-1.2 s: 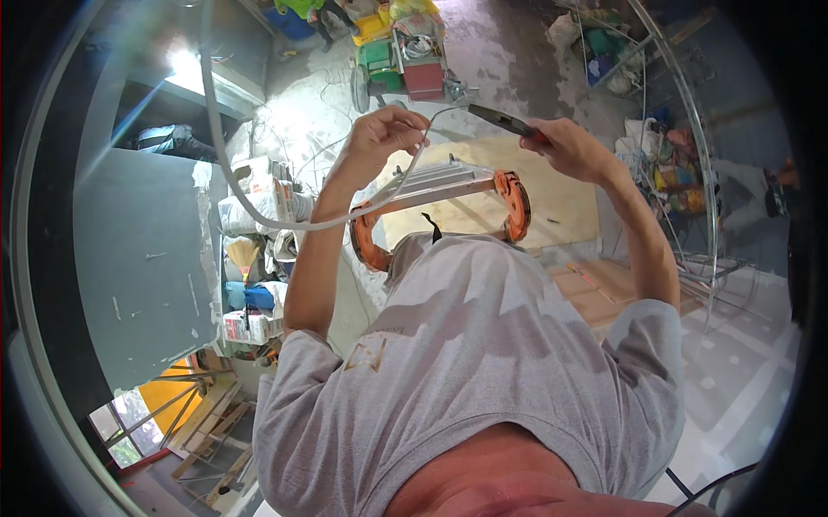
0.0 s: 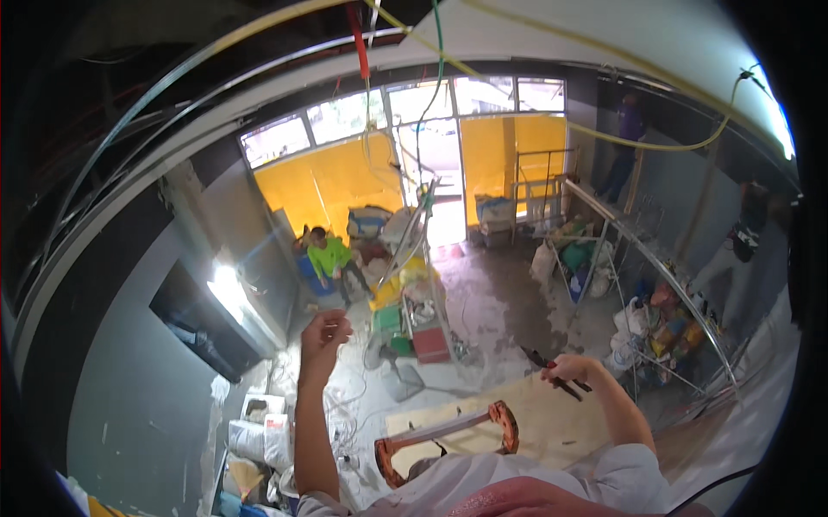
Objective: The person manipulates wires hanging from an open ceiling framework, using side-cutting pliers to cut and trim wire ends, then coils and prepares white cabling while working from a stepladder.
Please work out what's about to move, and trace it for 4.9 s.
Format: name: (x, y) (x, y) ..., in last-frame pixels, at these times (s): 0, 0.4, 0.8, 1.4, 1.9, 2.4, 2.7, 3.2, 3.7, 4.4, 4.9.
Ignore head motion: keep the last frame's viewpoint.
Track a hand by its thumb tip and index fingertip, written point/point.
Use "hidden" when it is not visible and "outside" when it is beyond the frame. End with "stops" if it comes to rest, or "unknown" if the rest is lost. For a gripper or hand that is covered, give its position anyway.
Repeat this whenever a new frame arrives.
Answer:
red and black cutting pliers: (551, 368) (566, 354) (575, 313) (550, 249) (531, 159) (533, 122) (532, 99) (417, 41) (418, 25) (451, 17) (446, 19)
yellow wire with black taped splice: (373, 5) (373, 5) (373, 5) (380, 11) (436, 5) (447, 27) (422, 40) (327, 55) (344, 50) (363, 43) (365, 50)
left hand: (348, 325)/(347, 316) (317, 244)/(312, 231) (321, 50)/(273, 13) (344, 5)/outside outside (401, 6)/outside (385, 18)/(389, 8) (320, 43)/(318, 21) (331, 35)/(346, 18) (351, 29)/(369, 17) (351, 35)/(371, 21)
right hand: (542, 375)/(544, 382) (554, 354)/(553, 357) (556, 327)/(555, 325) (528, 270)/(514, 257) (520, 178)/(524, 171) (522, 146)/(536, 151) (493, 94)/(488, 113) (355, 45)/(360, 55) (338, 44)/(360, 46) (381, 33)/(389, 32) (384, 39)/(393, 43)

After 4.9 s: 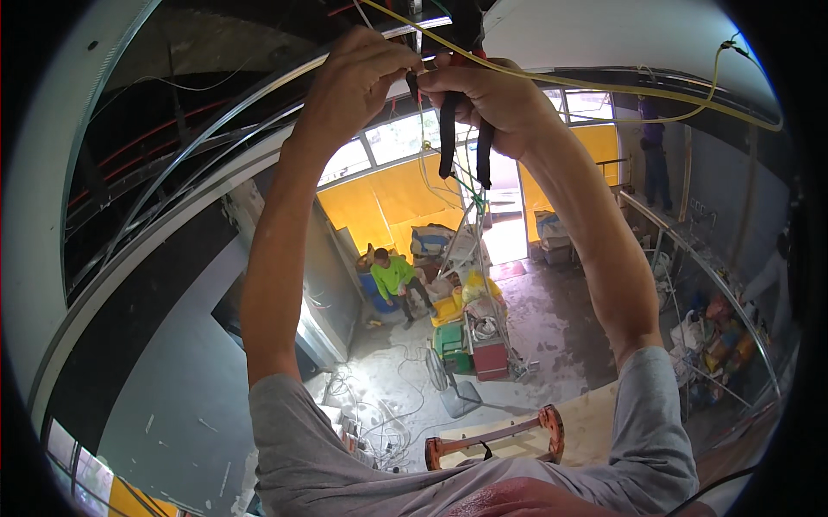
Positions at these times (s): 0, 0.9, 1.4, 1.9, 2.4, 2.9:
red and black cutting pliers: (468, 57) (468, 92) (487, 102) (510, 125) (527, 81) (515, 89)
yellow wire with black taped splice: (413, 83) (439, 69) (455, 77) (456, 35) (485, 38) (481, 52)
left hand: (400, 73)/(414, 61) (430, 62)/(440, 51) (437, 64)/(450, 57) (435, 40)/(433, 32) (463, 42)/(453, 36) (447, 49)/(450, 40)
right hand: (425, 78)/(433, 80) (453, 75)/(448, 70) (476, 80)/(457, 80) (472, 115)/(483, 131) (481, 54)/(505, 71) (484, 55)/(494, 72)

